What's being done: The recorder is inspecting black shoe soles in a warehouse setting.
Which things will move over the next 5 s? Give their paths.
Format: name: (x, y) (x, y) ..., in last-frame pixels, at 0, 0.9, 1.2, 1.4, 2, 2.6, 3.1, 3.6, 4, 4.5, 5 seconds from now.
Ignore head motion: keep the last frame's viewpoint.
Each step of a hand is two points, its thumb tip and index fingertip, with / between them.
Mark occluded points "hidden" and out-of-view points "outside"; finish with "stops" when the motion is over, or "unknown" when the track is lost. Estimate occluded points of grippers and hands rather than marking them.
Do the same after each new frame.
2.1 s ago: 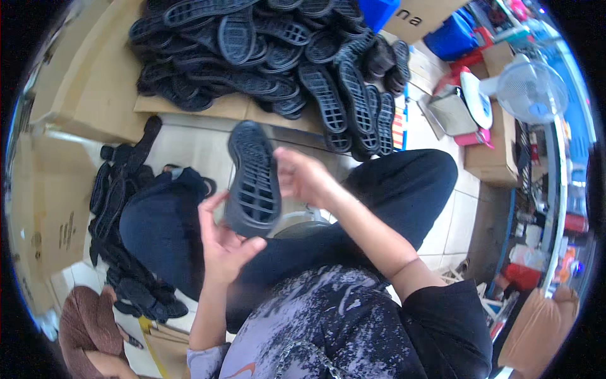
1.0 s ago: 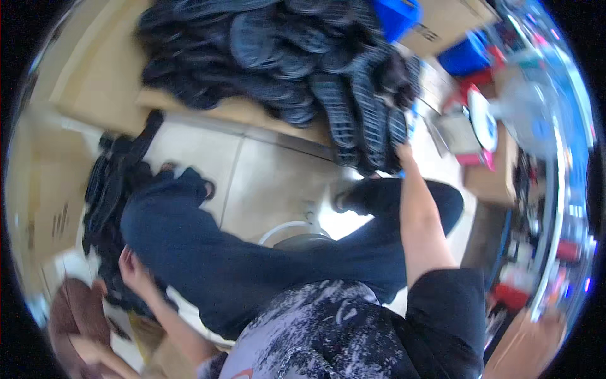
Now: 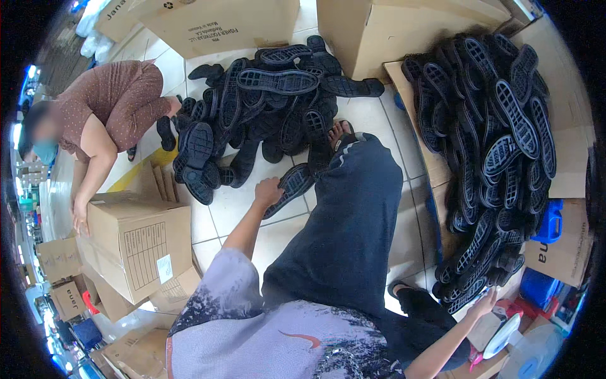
black shoe sole: (289, 188) (447, 315) (425, 288) (401, 232) (452, 285) (478, 284) (473, 290) stops
black shoe sole: hidden hidden hidden hidden hidden hidden (296, 183) (279, 180) (247, 172) (426, 319) (445, 288)
left hand: (281, 191)/(276, 185) (391, 341)/(426, 293) (378, 342)/(423, 308) (391, 249)/(405, 220) (394, 305)/(410, 281) (284, 132)/(287, 125) (290, 172)/(275, 159) (288, 192)/(287, 187) (262, 163)/(255, 149) (449, 318)/(475, 316) (382, 343)/(418, 296)
right hand: (492, 289)/(495, 290) (503, 243)/(489, 217) (462, 223)/(447, 215) (435, 231)/(422, 229) (455, 283)/(462, 262) (465, 287)/(470, 289) (480, 293)/(484, 293) (474, 288)/(482, 288) (487, 259)/(492, 252) (445, 364)/(477, 328) (504, 270)/(491, 250)

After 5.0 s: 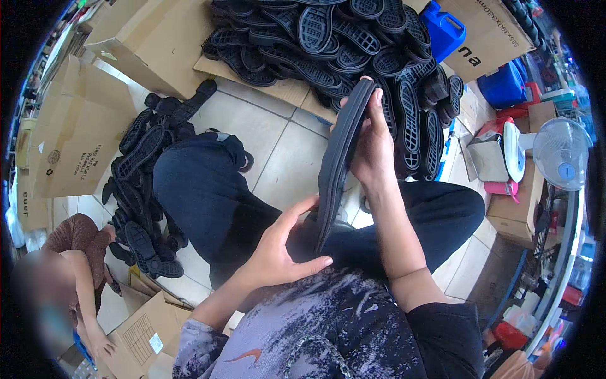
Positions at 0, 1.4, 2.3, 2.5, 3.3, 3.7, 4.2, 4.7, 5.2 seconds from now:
black shoe sole: (339, 166) (397, 143) (429, 134) stops
black shoe sole: (205, 162) (205, 162) (205, 162) (213, 166) (146, 152) (275, 185) (285, 137) (329, 157) (333, 175)
left hand: (327, 266)/(313, 197) (279, 206)/(278, 173) (212, 186)/(209, 187) (222, 184)/(218, 186) (140, 160)/(128, 145) (258, 195)/(259, 172) (320, 227)/(306, 178) (323, 235)/(317, 191) (321, 255)/(319, 182)
right hand: (384, 92)/(352, 93) (410, 142)/(409, 136) (448, 135)/(451, 136) (456, 135)/(461, 132) (331, 120)/(321, 86) (283, 189)/(271, 149) (321, 158)/(313, 128) (361, 90)/(338, 81) (352, 111)/(332, 113)

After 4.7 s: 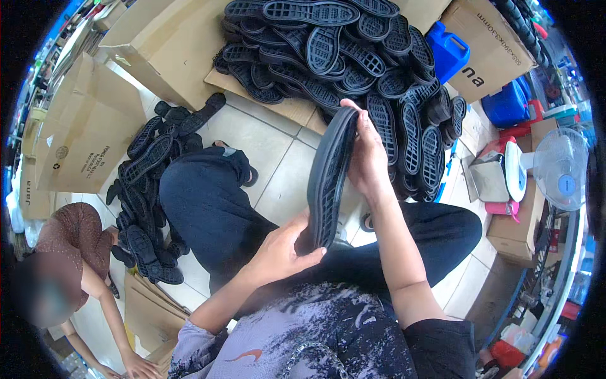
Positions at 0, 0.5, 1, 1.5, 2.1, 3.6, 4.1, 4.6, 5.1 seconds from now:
black shoe sole: (329, 178) (333, 196) (277, 169) (310, 187) (393, 139) (385, 127) stops
black shoe sole: hidden hidden hidden hidden hidden (136, 195) (118, 236) (308, 199) (328, 199)
left hand: (321, 252)/(317, 211) (318, 271)/(319, 203) (211, 185)/(250, 177) (308, 225)/(290, 183) (269, 207)/(267, 185) (144, 216)/(148, 216) (77, 258)/(70, 260) (313, 188)/(290, 150) (317, 288)/(307, 216)
right hand: (363, 115)/(341, 106) (355, 134)/(336, 134) (351, 146)/(338, 142) (318, 182)/(306, 189) (398, 140)/(399, 139) (422, 142)/(425, 136) (344, 137)/(340, 125) (340, 134)/(324, 123) (353, 121)/(330, 130)

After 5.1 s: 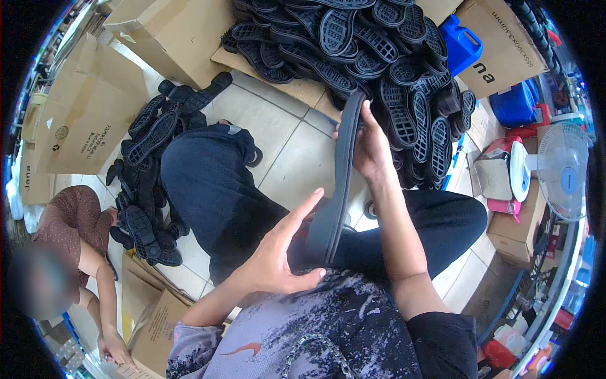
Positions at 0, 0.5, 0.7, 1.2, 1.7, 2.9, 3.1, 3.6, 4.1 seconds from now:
black shoe sole: (339, 180) (281, 147) (282, 143) (423, 127) (424, 119) stops
black shoe sole: (152, 137) (152, 137) (152, 137) (152, 137) (152, 137) (156, 138) (157, 138) (148, 119) (310, 151)
left hand: (325, 272)/(317, 195) (200, 155)/(253, 151) (195, 166)/(245, 153) (249, 183)/(248, 161) (185, 176)/(186, 173) (142, 155)/(136, 166) (138, 153)/(135, 167) (143, 148)/(147, 151) (318, 244)/(289, 181)
right hand: (367, 103)/(343, 110) (351, 125)/(337, 126) (362, 117)/(343, 123) (436, 123)/(442, 116) (441, 121)/(440, 125) (483, 155)/(493, 147) (514, 175)/(526, 177) (437, 119)/(438, 107) (352, 66)/(319, 65)

